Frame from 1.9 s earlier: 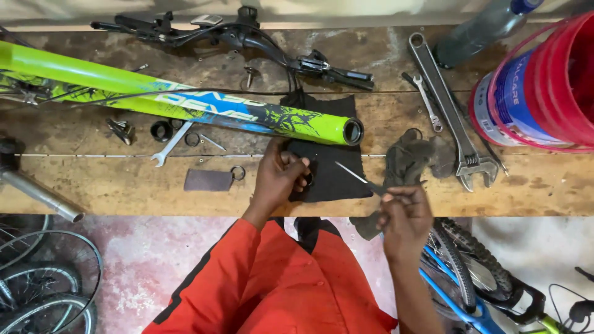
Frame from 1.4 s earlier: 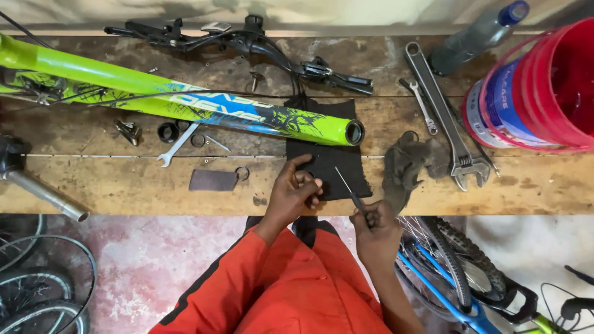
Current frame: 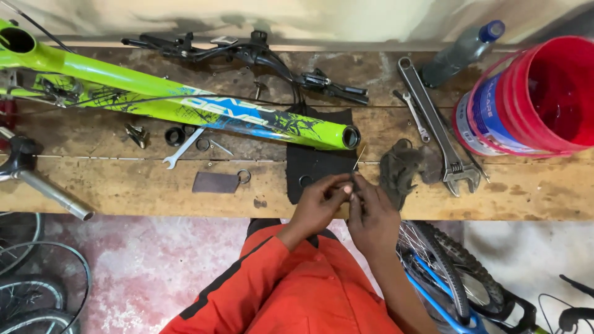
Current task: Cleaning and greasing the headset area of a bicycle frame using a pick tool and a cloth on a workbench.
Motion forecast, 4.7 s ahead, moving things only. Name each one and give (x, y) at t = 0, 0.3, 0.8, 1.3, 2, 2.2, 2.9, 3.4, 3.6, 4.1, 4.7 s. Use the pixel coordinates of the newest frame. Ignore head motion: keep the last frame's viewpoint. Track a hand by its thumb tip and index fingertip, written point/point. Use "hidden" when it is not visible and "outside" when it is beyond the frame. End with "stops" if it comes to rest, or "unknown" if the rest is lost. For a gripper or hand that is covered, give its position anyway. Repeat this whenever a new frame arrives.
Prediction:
lime green bicycle frame: (153, 96) (153, 96) (153, 96) (153, 96) (153, 96) (154, 108) (157, 107) (158, 104) (154, 102) (151, 102) (140, 101)
black handlebar with brake levers: (253, 54) (253, 54) (253, 54) (253, 54) (250, 51) (247, 49) (260, 33) (261, 29) (251, 36) (227, 69) (267, 94)
thin metal pick with dark handle: (356, 168) (356, 166) (351, 173) (346, 180) (346, 180) (346, 180) (346, 180) (346, 180) (346, 180) hidden hidden
left hand: (350, 189)/(353, 177) (351, 187)/(358, 183) (245, 164)/(249, 157) (175, 126)/(176, 115) (108, 120)/(107, 106) (84, 104)/(96, 86) (94, 75)/(106, 75) (94, 79)/(102, 74) (89, 75)/(100, 74) (83, 83)/(101, 84) (88, 92)/(117, 100)
right hand: (354, 193)/(353, 176) (358, 190)/(355, 182) (333, 180)/(328, 178) (272, 69)/(288, 56) (264, 73)/(277, 61) (264, 68)/(275, 58) (277, 53)/(295, 46) (275, 65)/(302, 53) (267, 77)/(291, 64) (238, 119)/(272, 66) (255, 164)/(291, 120)

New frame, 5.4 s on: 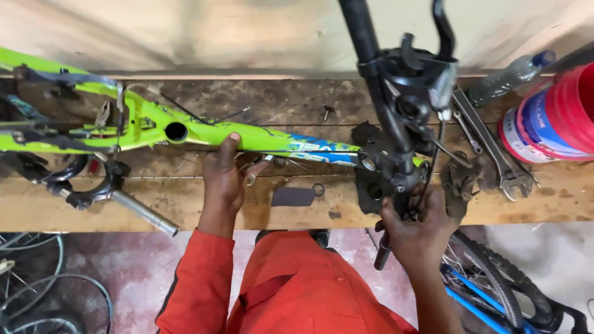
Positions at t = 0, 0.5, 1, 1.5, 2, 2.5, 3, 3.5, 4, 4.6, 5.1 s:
lime green bicycle frame: (204, 135) (192, 144) (198, 141) (198, 139) (198, 139) (199, 144) (201, 143) (204, 149) (204, 148) (202, 153) (201, 156)
black handlebar with brake levers: (401, 167) (409, 186) (400, 192) (400, 200) (393, 214) (395, 216) (420, 218) (420, 211) (424, 214) (422, 217) (420, 218)
left hand: (236, 132)/(241, 138) (229, 145)/(240, 150) (236, 158)/(238, 159) (234, 152)/(243, 154) (232, 157)/(260, 185) (231, 161)/(257, 185) (237, 157)/(257, 168) (245, 173)/(252, 179) (247, 174)/(254, 181) (245, 177)/(254, 187) (247, 182)/(250, 192)
right hand: (390, 202)/(412, 198) (380, 211)/(409, 206) (367, 210)/(372, 214) (362, 216)/(360, 218) (360, 200)/(351, 219) (362, 205)/(357, 204) (377, 198)/(382, 195) (374, 199)/(384, 200) (377, 204)/(389, 187) (377, 203)/(385, 182) (360, 205)/(373, 178)

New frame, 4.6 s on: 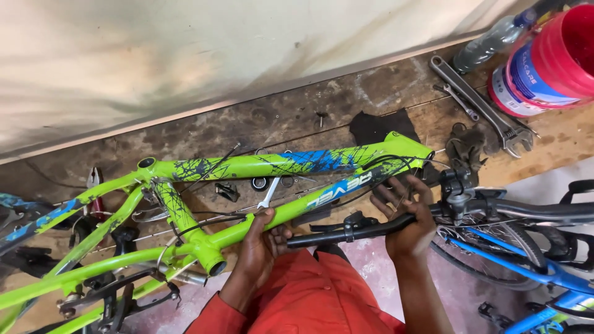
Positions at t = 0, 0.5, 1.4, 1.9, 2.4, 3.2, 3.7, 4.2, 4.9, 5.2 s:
lime green bicycle frame: (218, 199) (217, 202) (213, 208) (215, 212) (214, 211) (201, 210) (202, 207) (202, 207) (201, 202) (202, 201)
black handlebar with brake levers: (458, 208) (458, 210) (436, 207) (434, 215) (428, 222) (423, 228) (427, 227) (426, 225) (426, 225) (429, 233)
left hand: (269, 211)/(279, 217) (271, 215)/(277, 224) (273, 215)/(280, 222) (274, 217)/(278, 224) (271, 226)/(265, 240) (258, 230)/(267, 240) (222, 278)/(244, 271) (157, 194)/(148, 201) (194, 197)/(187, 211) (196, 205)/(182, 217)
right hand: (409, 204)/(409, 179) (393, 212)/(396, 179) (368, 207)/(381, 175) (367, 214)/(376, 182) (367, 218)/(377, 187) (363, 221)/(379, 186) (363, 228)/(380, 187) (361, 230)/(379, 193) (357, 230)/(375, 196) (360, 231)/(378, 197)

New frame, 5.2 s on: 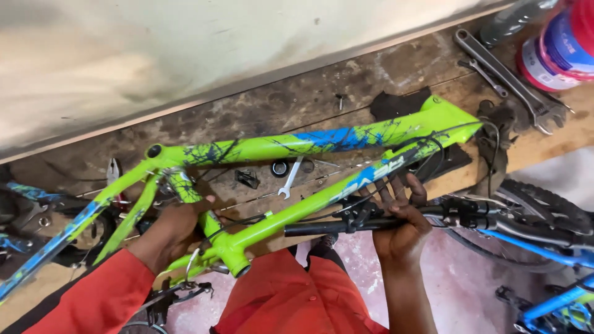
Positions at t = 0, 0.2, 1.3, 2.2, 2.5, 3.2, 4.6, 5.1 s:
lime green bicycle frame: (227, 190) (222, 188) (206, 169) (184, 129) (176, 117) (157, 109) (190, 105) (197, 99)
black handlebar with brake levers: (469, 215) (465, 217) (478, 225) (463, 218) (450, 218) (390, 210) (378, 206) (381, 199)
left hand: (222, 194)/(207, 207) (218, 190)/(203, 205) (187, 173)/(177, 192) (143, 126)/(156, 141) (139, 123)/(136, 132) (106, 149)/(111, 143) (147, 133)/(145, 127) (159, 129)/(152, 129)
right hand: (393, 215)/(411, 180) (393, 215)/(414, 176) (404, 216)/(431, 181) (387, 209)/(402, 188) (374, 205)/(396, 187) (326, 195)/(354, 176) (327, 185)/(346, 171) (332, 175)/(350, 165)

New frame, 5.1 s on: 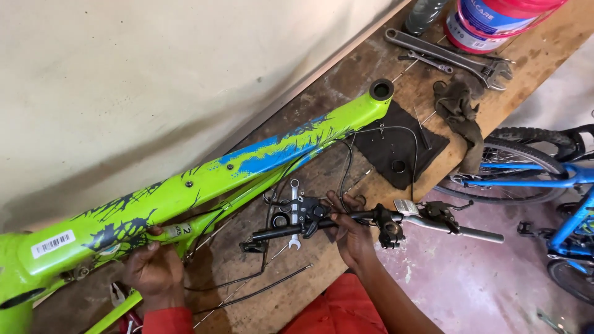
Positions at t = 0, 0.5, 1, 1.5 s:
lime green bicycle frame: (176, 202) (178, 193) (181, 189) (178, 187)
left hand: (152, 249)/(145, 253) (157, 239)/(155, 241) (160, 235)/(155, 241) (167, 228)/(116, 251)
right hand: (333, 215)/(345, 198) (332, 207)/(343, 191) stops

